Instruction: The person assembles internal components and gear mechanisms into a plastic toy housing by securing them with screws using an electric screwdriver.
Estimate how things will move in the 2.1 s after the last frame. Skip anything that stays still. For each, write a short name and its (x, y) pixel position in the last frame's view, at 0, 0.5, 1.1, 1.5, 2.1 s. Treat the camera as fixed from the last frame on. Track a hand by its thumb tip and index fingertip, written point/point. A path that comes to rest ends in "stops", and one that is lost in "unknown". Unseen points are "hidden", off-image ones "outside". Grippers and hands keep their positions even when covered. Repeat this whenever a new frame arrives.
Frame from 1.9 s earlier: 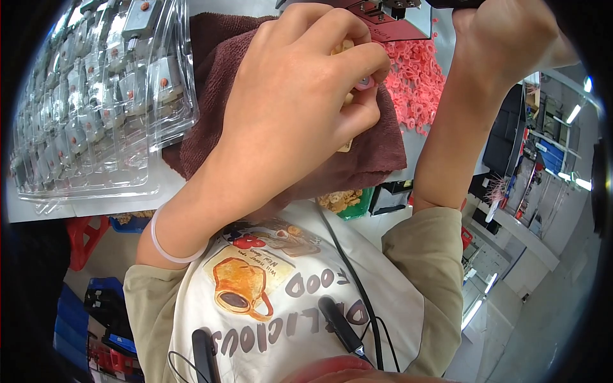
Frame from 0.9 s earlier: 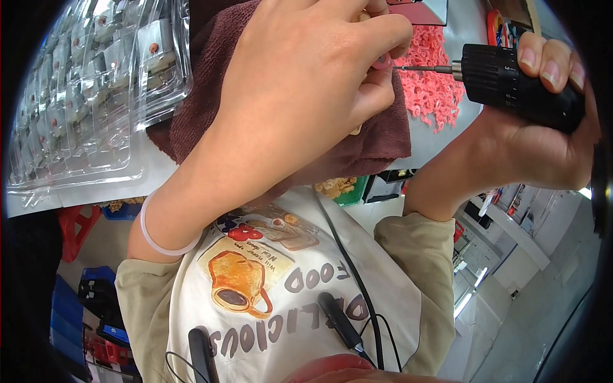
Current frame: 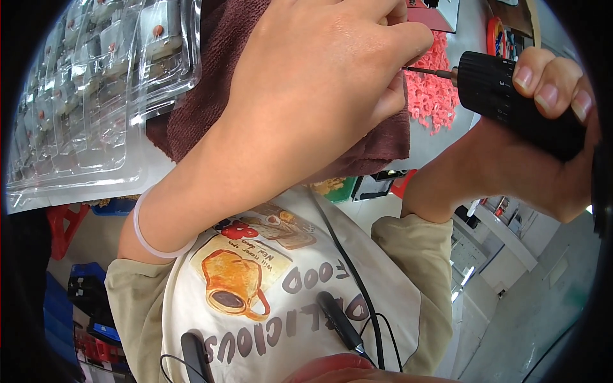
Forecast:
black electric screwdriver: (546, 111) (548, 115) (538, 126) (534, 128) (530, 119)
left hand: (364, 72)/(380, 42) (366, 72)/(382, 38) (365, 64)/(378, 30) (368, 65)/(381, 29) (380, 74)/(394, 38)

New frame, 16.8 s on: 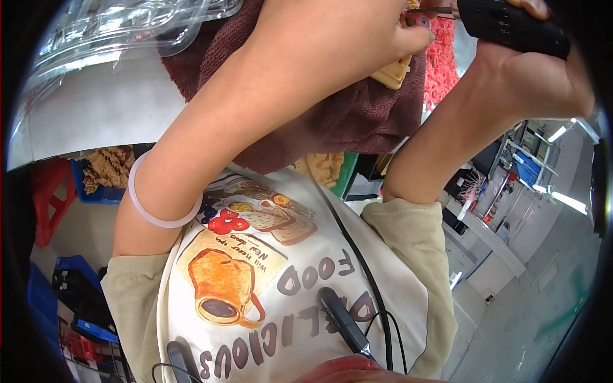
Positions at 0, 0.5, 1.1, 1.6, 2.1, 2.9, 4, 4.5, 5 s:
black electric screwdriver: hidden hidden (568, 72) (564, 123) (551, 132) (541, 122) (523, 145) (483, 146) (503, 161)
beige toy housing with pink gear: (391, 53) (394, 53) (386, 35) (403, 71) (416, 85) (398, 265) hidden hidden hidden
maroon towel: (311, 86) (311, 86) (311, 86) (311, 86) (311, 86) (311, 86) (311, 86) (291, 73) (298, 71)
left hand: (428, 24)/outside (431, 29)/outside (399, 41)/outside (351, 118)/(457, 29) (369, 115)/(482, 50) (380, 315)/(464, 26) (213, 180)/(163, 133) (240, 182)/(260, 141) (249, 134)/(239, 120)

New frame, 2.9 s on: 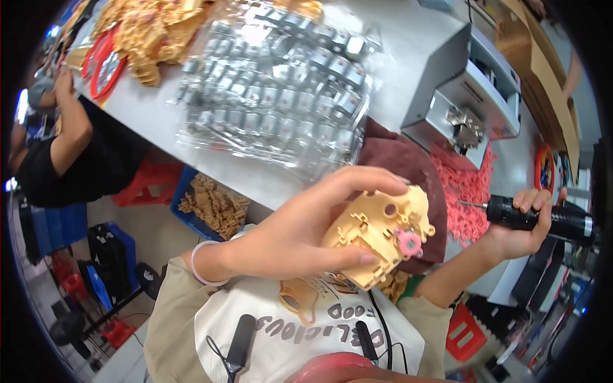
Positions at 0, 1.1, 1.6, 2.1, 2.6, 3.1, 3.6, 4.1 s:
black electric screwdriver: (538, 217) (493, 238) (440, 246) (459, 252) (451, 254) (453, 254) (496, 261) (528, 250)
maroon towel: (400, 182) (400, 182) (367, 216) (372, 208) (377, 205) (372, 204) (382, 205) (374, 203)
left hand: (375, 265)/(399, 180) (317, 234)/(307, 198) (335, 233)/(351, 218) (346, 216)/(344, 208) (353, 219)/(348, 213) (351, 220)/(348, 205) (347, 213)/(344, 209) (202, 212)/(195, 210)
right hand: (549, 207)/(559, 182) (523, 227)/(536, 198) (473, 223)/(493, 185) (497, 238)/(520, 207) (493, 242)/(508, 219) (491, 244)/(507, 218) (522, 255)/(536, 242) (523, 235)/(528, 242)

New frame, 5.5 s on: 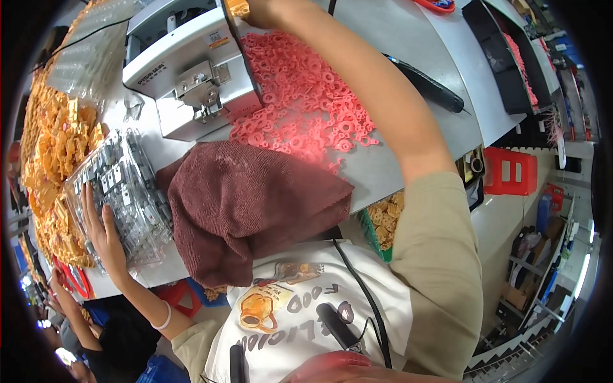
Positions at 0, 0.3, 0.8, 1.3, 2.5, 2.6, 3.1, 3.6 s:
beige toy housing: (237, 8) (230, 50) (228, 182) (237, 174) (211, 182) (216, 182) (212, 179) (212, 179)
left hand: (103, 205)/(87, 185) (105, 204)/(90, 182) (109, 196)/(91, 174) (110, 200)/(101, 177) (120, 178)/(106, 162) (119, 176)/(103, 165) (129, 200)/(114, 182) (212, 156)/(217, 139)
right hand: (249, 19)/(244, 1) outside (199, 175)/(211, 151) (216, 159)/(222, 141) (229, 199)/(196, 155) (238, 199)/(198, 163) (256, 194)/(223, 156) (293, 180)/(273, 159)

